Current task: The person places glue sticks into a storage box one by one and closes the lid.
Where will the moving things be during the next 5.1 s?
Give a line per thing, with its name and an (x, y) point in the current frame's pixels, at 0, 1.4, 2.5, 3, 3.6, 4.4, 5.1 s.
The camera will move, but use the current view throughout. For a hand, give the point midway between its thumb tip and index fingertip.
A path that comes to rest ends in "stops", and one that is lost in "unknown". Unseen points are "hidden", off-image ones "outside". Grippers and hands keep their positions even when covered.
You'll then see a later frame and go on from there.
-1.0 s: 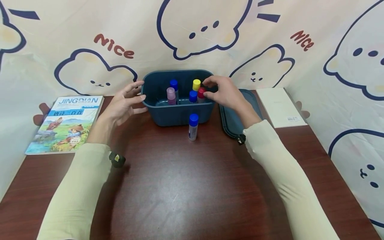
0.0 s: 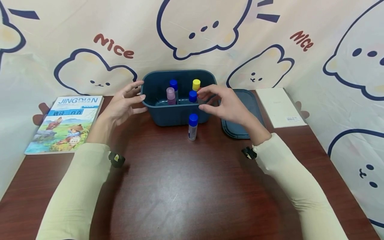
clear glue stick with blue cap: (193, 127) (192, 127) (186, 98) (184, 87) (185, 88) (178, 95) (177, 99)
right hand: (195, 101) (187, 119) (192, 87) (188, 76) (182, 77) (171, 90) (170, 96)

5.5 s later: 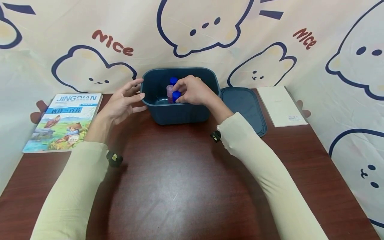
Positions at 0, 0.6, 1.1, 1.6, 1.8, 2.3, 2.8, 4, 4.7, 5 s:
right hand: (170, 96) (171, 96) (172, 91) (179, 85) (184, 84) (200, 83) (213, 87) (247, 108) (260, 113) (258, 116)

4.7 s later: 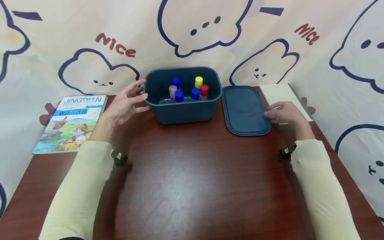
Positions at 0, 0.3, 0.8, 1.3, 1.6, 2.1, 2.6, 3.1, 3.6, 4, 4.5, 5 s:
dark blue plastic box lid: (246, 110) (246, 110) (245, 110) (247, 109) (249, 107) (253, 99) (255, 87) (252, 78) (252, 73) (252, 74) (253, 76) (255, 65)
left hand: (143, 86) (143, 86) (143, 86) (143, 86) (142, 86) (143, 77) (166, 70) (193, 64) (210, 51) (214, 49) (215, 54) (214, 50)
right hand: (263, 111) (261, 113) (263, 113) (264, 111) (266, 109) (272, 102) (275, 90) (277, 80) (278, 75) (280, 76) (281, 80) (282, 84)

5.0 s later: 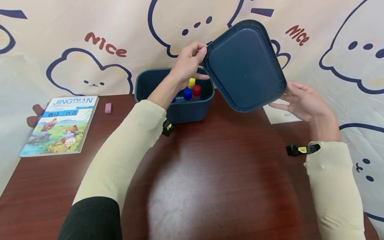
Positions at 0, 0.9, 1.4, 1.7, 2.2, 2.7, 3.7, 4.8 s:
dark blue plastic box lid: (244, 66) (241, 56) (241, 59) (242, 60) (238, 61) (230, 61) (193, 65) (176, 79)
left hand: (205, 51) (197, 42) (192, 38) (192, 40) (188, 39) (181, 48) (149, 69) (138, 85)
right hand: (273, 85) (275, 71) (274, 74) (275, 78) (271, 78) (269, 72) (231, 74) (209, 86)

